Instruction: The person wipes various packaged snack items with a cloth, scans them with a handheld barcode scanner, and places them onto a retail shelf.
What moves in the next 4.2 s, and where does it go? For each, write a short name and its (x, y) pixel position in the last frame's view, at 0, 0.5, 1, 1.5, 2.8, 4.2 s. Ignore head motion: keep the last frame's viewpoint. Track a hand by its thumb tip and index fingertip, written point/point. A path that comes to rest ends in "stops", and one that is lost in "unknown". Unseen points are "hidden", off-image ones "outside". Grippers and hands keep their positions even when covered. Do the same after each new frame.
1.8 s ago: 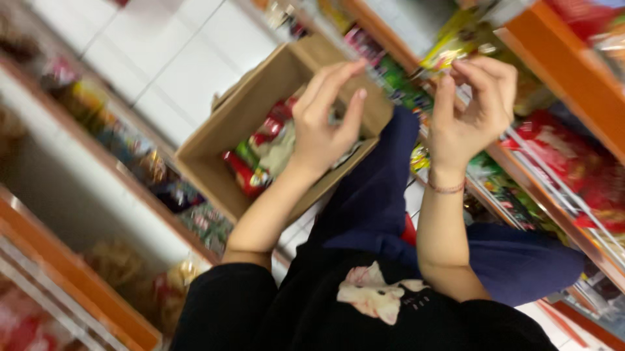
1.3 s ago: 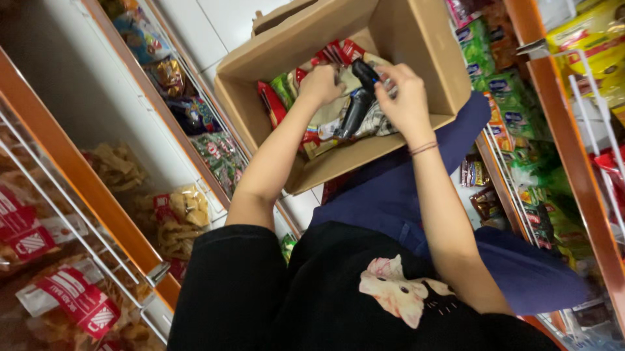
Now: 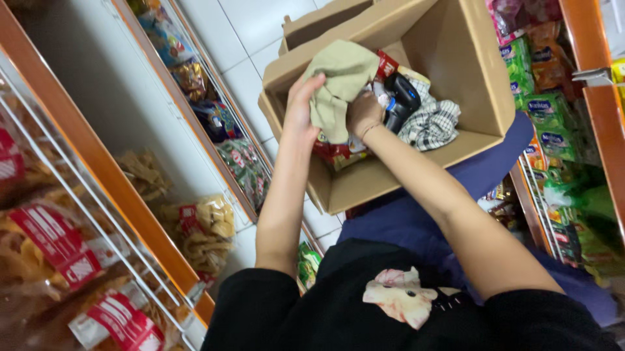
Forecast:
pale green cloth: (339, 83) (335, 78) (344, 82) (375, 69) outside (602, 329)
white and brown Sesame stick packet: hidden hidden (356, 127) (417, 80) hidden outside
left hand: (322, 78)/(329, 60) (319, 74)/(326, 53) (336, 82)/(329, 53) (365, 81)/(348, 43) outside (553, 319)/(592, 338)
right hand: (348, 113)/(356, 102) (342, 105)/(357, 87) (346, 74)/(362, 50) (411, 83)/(412, 71) outside outside

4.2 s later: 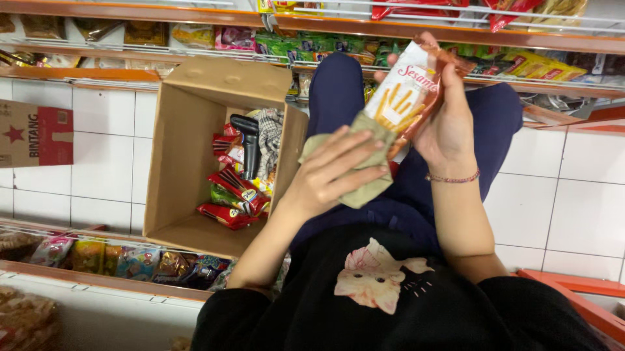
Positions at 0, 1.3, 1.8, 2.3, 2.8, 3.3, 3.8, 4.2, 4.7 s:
pale green cloth: (356, 161) (233, 155) (215, 175) stops
checkered cloth: (270, 135) (270, 135) (283, 125) (266, 125) (319, 137) (347, 137) (344, 125) (359, 124) (318, 108)
white and brown Sesame stick packet: (410, 96) (322, 101) (313, 108) (315, 111) (334, 96) (407, 77) (420, 75) (401, 46) (359, 45)
left hand: (359, 180)/(373, 168) (244, 154)/(220, 142) (277, 152)/(257, 110) (283, 145)/(246, 118) (349, 157)/(341, 125) (365, 154)/(372, 137) (371, 149)/(346, 106) (385, 150)/(400, 135) (362, 120)/(360, 89)
right hand: (459, 64)/(422, 36) (350, 53)/(326, 47) (325, 76)/(306, 74) (328, 75)/(309, 69) (357, 79)/(323, 55) (465, 48)/(438, 15) (478, 43)/(445, 23) (433, 56)/(396, 48) (386, 87)/(360, 72)

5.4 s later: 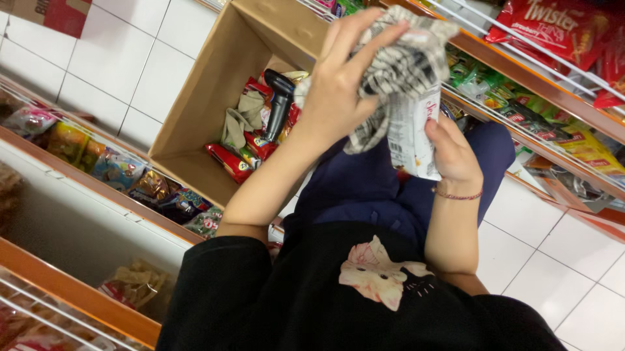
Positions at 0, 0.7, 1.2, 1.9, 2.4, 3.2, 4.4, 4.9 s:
checkered cloth: (395, 63) (311, 104) (312, 126) stops
black barcode scanner: (279, 98) (279, 98) (271, 83) (342, 133) (328, 125) (286, 105) stops
white and brown Sesame stick packet: (415, 117) (357, 78) (355, 70) (381, 31) (383, 42) (363, 80) outside outside
left hand: (370, 84)/(394, 27) (317, 108)/(310, 99) (289, 93)/(274, 92) (348, 175)/(343, 161) (335, 164)/(325, 133) (320, 109)/(315, 91) outside outside
right hand: (431, 120)/(409, 102) (390, 80)/(348, 79) (384, 74)/(348, 68) (411, 49)/(364, 42) (416, 46)/(369, 33) (370, 74)/(364, 55) outside outside

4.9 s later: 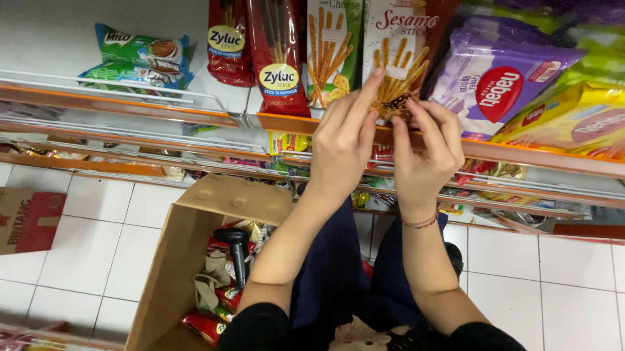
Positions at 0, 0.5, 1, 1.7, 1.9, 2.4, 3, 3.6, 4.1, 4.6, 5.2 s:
white and brown Sesame stick packet: (402, 51) (403, 63) (386, 80) stops
red Zyluc stick packet: hidden hidden hidden hidden hidden hidden (224, 231) (221, 232) (196, 243) (223, 254) (272, 190)
left hand: (371, 112)/(377, 71) (369, 130)/(389, 86) (426, 158)/(412, 115) (407, 152)/(397, 108) (405, 166)/(398, 127) (228, 248)/(222, 242) (235, 244)/(227, 234) (225, 230)/(223, 238) (208, 249)/(177, 249) (194, 248)/(195, 248) (272, 240)/(252, 212)
right hand: (398, 118)/(410, 102) (418, 133)/(438, 115) (448, 164)/(487, 138) (440, 174)/(494, 150) (423, 180)/(456, 158) (248, 237)/(236, 223) (234, 244)/(223, 238) (234, 246)/(223, 239) (221, 252)/(205, 225) (242, 271)/(237, 238) (293, 218)/(295, 170)

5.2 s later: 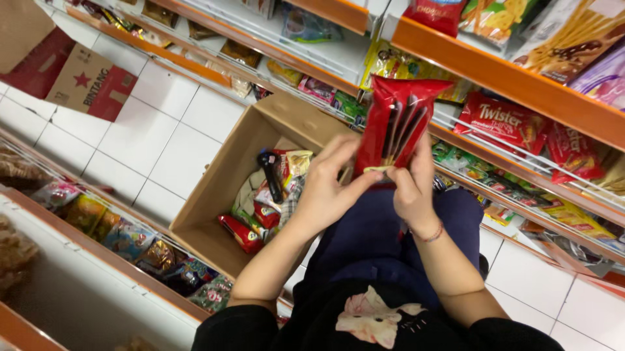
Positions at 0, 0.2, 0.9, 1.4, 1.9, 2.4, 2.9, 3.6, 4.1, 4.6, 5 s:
pale green cloth: (251, 193) (251, 193) (251, 193) (251, 193) (251, 193) (251, 193) (251, 193) (251, 193) (251, 193) (251, 193) (233, 191)
checkered cloth: (292, 203) (292, 203) (292, 203) (292, 203) (292, 203) (292, 203) (292, 203) (292, 203) (292, 203) (282, 155) (286, 169)
red Zyluc stick packet: (395, 125) (427, 106) outside outside outside hidden hidden hidden hidden hidden hidden
yellow Twister packet: (298, 164) (298, 164) (298, 164) (298, 164) (298, 164) (298, 164) (290, 157) (270, 153) (304, 139) stops
left hand: (381, 173)/(373, 138) (374, 127)/(374, 82) outside outside (387, 5)/outside (274, 157)/(272, 148) (283, 161)/(275, 144) (263, 154)/(253, 147) (279, 158)/(277, 148) (278, 172)/(279, 160) (248, 174)/(247, 170)
right hand: (388, 165)/(410, 118) (400, 122)/(439, 92) outside outside (402, 13)/outside (313, 138)/(309, 125) (289, 156)/(283, 150) (286, 156)/(284, 138) (299, 146)/(293, 139) (310, 136)/(301, 133) (306, 139)/(296, 134)

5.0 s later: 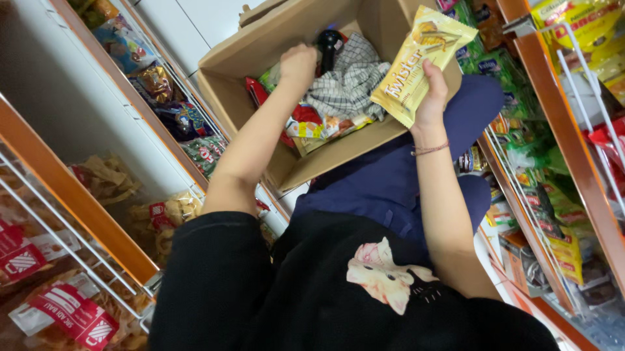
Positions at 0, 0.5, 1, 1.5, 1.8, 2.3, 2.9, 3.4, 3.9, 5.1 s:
pale green cloth: (283, 74) (294, 69) (329, 51) (481, 98) (578, 155) (543, 173) (571, 169) (588, 141) (489, 75) (345, 131)
checkered cloth: (349, 86) (349, 86) (349, 86) (349, 86) (349, 86) (349, 86) (349, 86) (349, 86) (349, 86) (391, 68)
yellow Twister packet: (422, 65) (390, 83) (401, 80) (467, 124) (503, 95) (583, 161) (587, 158) (471, 190) (440, 149) (469, 128)
left hand: (309, 62)/(310, 57) (307, 69)/(307, 67) (314, 59)/(308, 53) (473, 143)/(486, 89) (513, 205)/(562, 172) (490, 219)/(524, 200) (512, 214)/(552, 200) (540, 186)/(579, 142) (459, 101)/(473, 66) (380, 68)/(392, 41)
right hand: (428, 63)/(414, 49) (393, 76)/(381, 69) (416, 68)/(395, 60) (490, 124)/(469, 85) (527, 149)/(511, 109) (617, 194)/(602, 143) (620, 169)/(584, 127) (530, 166)/(512, 129) (482, 138)/(447, 114) (511, 116)/(480, 93)

